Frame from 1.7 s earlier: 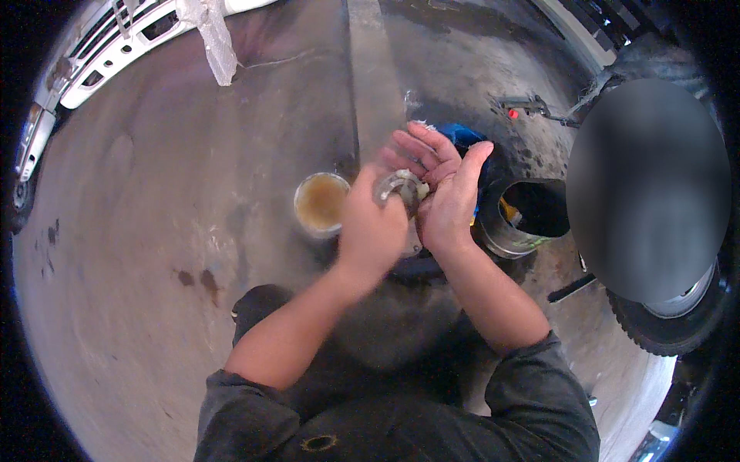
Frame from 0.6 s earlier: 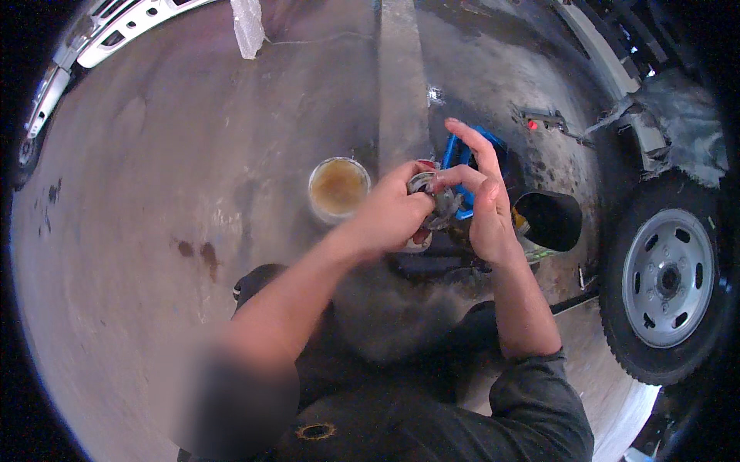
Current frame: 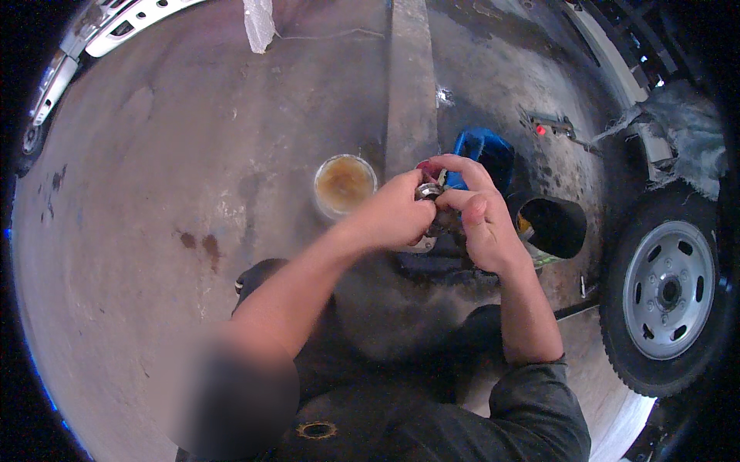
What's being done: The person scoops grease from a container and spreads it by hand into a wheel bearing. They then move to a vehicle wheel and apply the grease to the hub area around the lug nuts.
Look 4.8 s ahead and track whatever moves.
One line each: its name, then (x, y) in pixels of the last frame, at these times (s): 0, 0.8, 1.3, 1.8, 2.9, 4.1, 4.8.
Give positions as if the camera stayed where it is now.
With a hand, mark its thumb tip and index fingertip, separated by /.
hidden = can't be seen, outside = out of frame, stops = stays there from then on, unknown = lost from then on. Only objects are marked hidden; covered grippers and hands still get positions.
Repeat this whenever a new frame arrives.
metal tapered roller wheel bearing: (434, 204) (424, 172) (448, 196) (429, 196) (449, 212) (434, 207) (438, 202)
left hand: (432, 205)/(438, 185) (422, 170)/(434, 180) (445, 209)/(447, 184) (429, 191)/(442, 176) (437, 206)/(447, 190) (424, 204)/(438, 188) (433, 208)/(438, 188)
right hand: (476, 199)/(439, 207) (472, 215)/(468, 169) (508, 145)/(447, 133) (539, 154)/(460, 105) (501, 134)/(435, 128) (526, 145)/(446, 115) (498, 138)/(428, 137)

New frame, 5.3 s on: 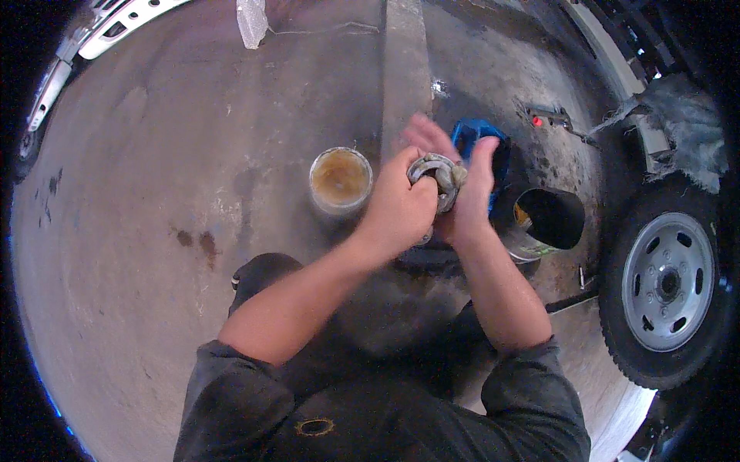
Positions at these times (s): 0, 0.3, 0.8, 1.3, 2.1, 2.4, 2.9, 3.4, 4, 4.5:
metal tapered roller wheel bearing: (435, 182) (435, 192) (428, 205) (422, 182) (406, 191) (396, 186) (398, 186) (414, 191) (429, 220) (423, 191)
left hand: (425, 179)/(437, 160) (435, 189)/(447, 173) (432, 222)/(439, 211) (417, 181)/(424, 172) (414, 199)/(406, 229) (404, 170)/(410, 217) (411, 174)/(424, 210) (426, 201)/(426, 216) (413, 229)/(416, 199) (422, 184)/(434, 183)
right hand: (501, 136)/(421, 122) (523, 159)/(450, 142) (442, 233)/(440, 209) (477, 196)/(435, 196) (579, 204)/(492, 163) (546, 206)/(458, 169) (534, 251)/(445, 205) (546, 212)/(495, 154) (442, 230)/(431, 151) (516, 176)/(482, 122)

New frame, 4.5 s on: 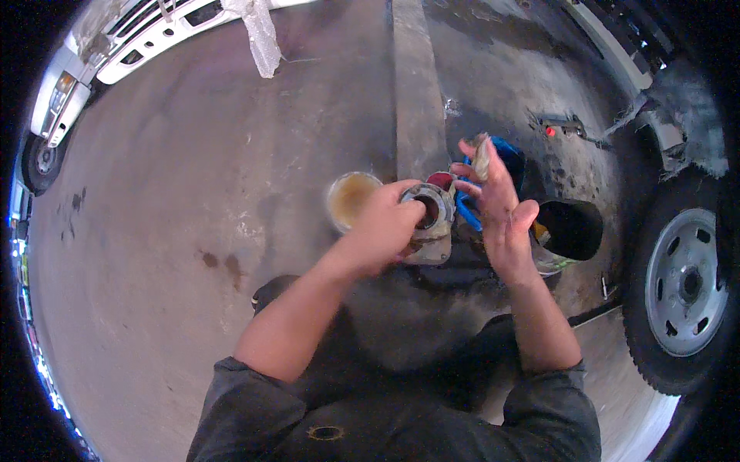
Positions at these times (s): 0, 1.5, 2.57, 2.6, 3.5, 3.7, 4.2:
metal tapered roller wheel bearing: (427, 210) (474, 267) (457, 244) (459, 247) (451, 239) (454, 250) (441, 215)
left hand: (424, 204)/(437, 202) (457, 258)/(463, 247) (445, 246)/(451, 226) (446, 247)/(454, 227) (443, 245)/(449, 223) (444, 245)/(455, 225) (434, 219)/(445, 199)
right hand: (509, 190)/(479, 139) (488, 147)/(435, 165) (479, 152)/(431, 168) (485, 150)/(435, 165) (482, 161)/(424, 177) (513, 156)/(434, 160) (536, 189)/(452, 155)

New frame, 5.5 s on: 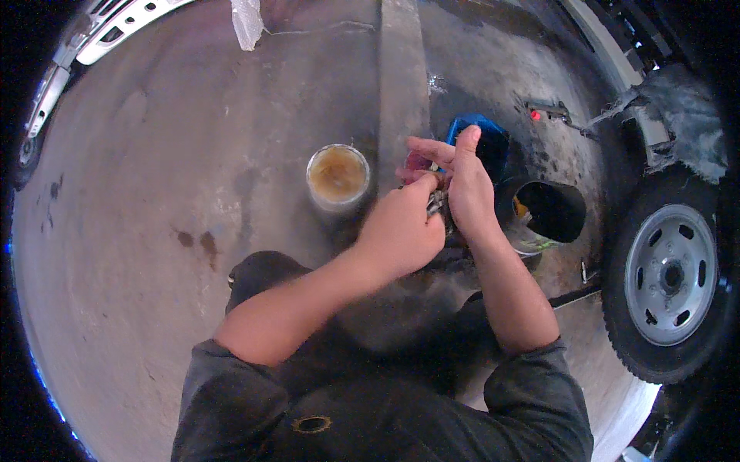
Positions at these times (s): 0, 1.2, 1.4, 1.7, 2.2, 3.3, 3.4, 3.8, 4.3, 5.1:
metal tapered roller wheel bearing: (436, 204) (423, 252) (423, 240) (435, 212) (430, 194) (292, 119) (315, 123) (306, 109) (339, 129) (265, 120)
left hand: (433, 211)/(439, 187) (421, 265)/(429, 250) (422, 240)/(427, 232) (432, 216)/(442, 218) (423, 181)/(436, 191) (307, 112)/(306, 119) (317, 113)/(318, 122) (310, 113)/(311, 109) (335, 127)/(334, 117) (242, 107)/(278, 110)
right hand: (484, 127)/(415, 141) (442, 285)/(438, 247) (465, 252)/(437, 244) (535, 163)/(443, 161) (510, 191)/(436, 187) (365, 226)/(363, 176) (359, 225)/(356, 176) (364, 216)/(358, 185) (346, 126)/(361, 80) (306, 182)/(332, 173)

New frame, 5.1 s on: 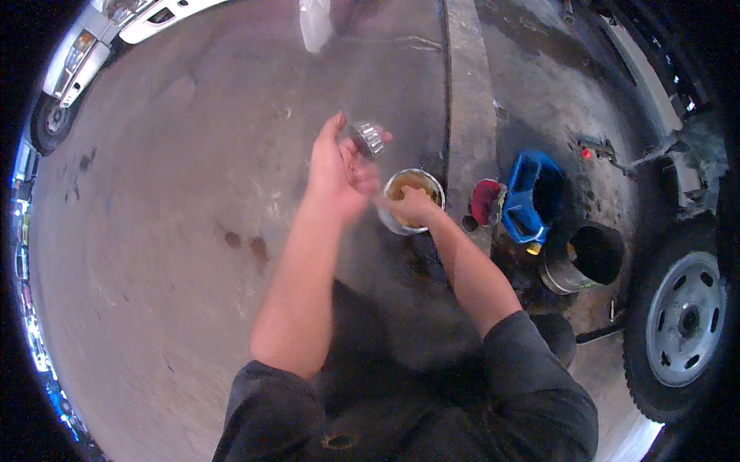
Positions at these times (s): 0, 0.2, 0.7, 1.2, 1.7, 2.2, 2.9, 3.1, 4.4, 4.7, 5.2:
metal tapered roller wheel bearing: (367, 140) (368, 140) (383, 132) (422, 147) (447, 154) (454, 162) (456, 161) (452, 164) (445, 152) (458, 161) (423, 158)
left hand: (342, 120)/(381, 131) (338, 120)/(379, 133) (354, 111)/(399, 128) (391, 110)/(433, 146) (412, 112)/(457, 158) (415, 117)/(465, 164) (415, 116)/(468, 155) (407, 116)/(466, 160) (378, 112)/(454, 166) (370, 112)/(469, 176) (338, 103)/(453, 164)
right hand: (379, 202)/(402, 195) (372, 210)/(395, 205) (381, 204)/(394, 196) (441, 175)/(437, 134) (484, 193)/(483, 130) (519, 195)/(468, 117) (501, 213)/(480, 127) (460, 216)/(464, 131) (479, 224)/(483, 141) (489, 160)/(496, 95) (443, 138)/(438, 133)

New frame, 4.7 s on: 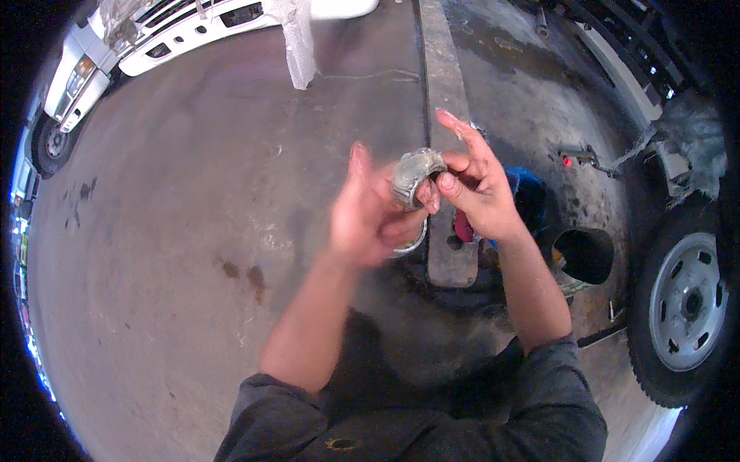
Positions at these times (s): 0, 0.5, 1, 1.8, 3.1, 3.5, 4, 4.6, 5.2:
metal tapered roller wheel bearing: (417, 177) (389, 177) (346, 160) (404, 165) (423, 214) (430, 218) (440, 229) (445, 229) (439, 233)
left hand: (343, 144)/(426, 187) (318, 138)/(416, 180) (296, 142)/(375, 162) (347, 146)/(422, 170) (351, 171)/(445, 205) (356, 172)/(449, 226) (361, 179)/(460, 237) (372, 184)/(459, 239) (374, 178)/(459, 228)
right hand: (443, 173)/(450, 117) (416, 161)/(413, 158) (338, 228)/(323, 217) (354, 218)/(353, 209) (458, 265)/(443, 182) (464, 236)/(459, 154) (539, 198)/(457, 188) (525, 229)/(443, 190) (453, 262)/(442, 198)

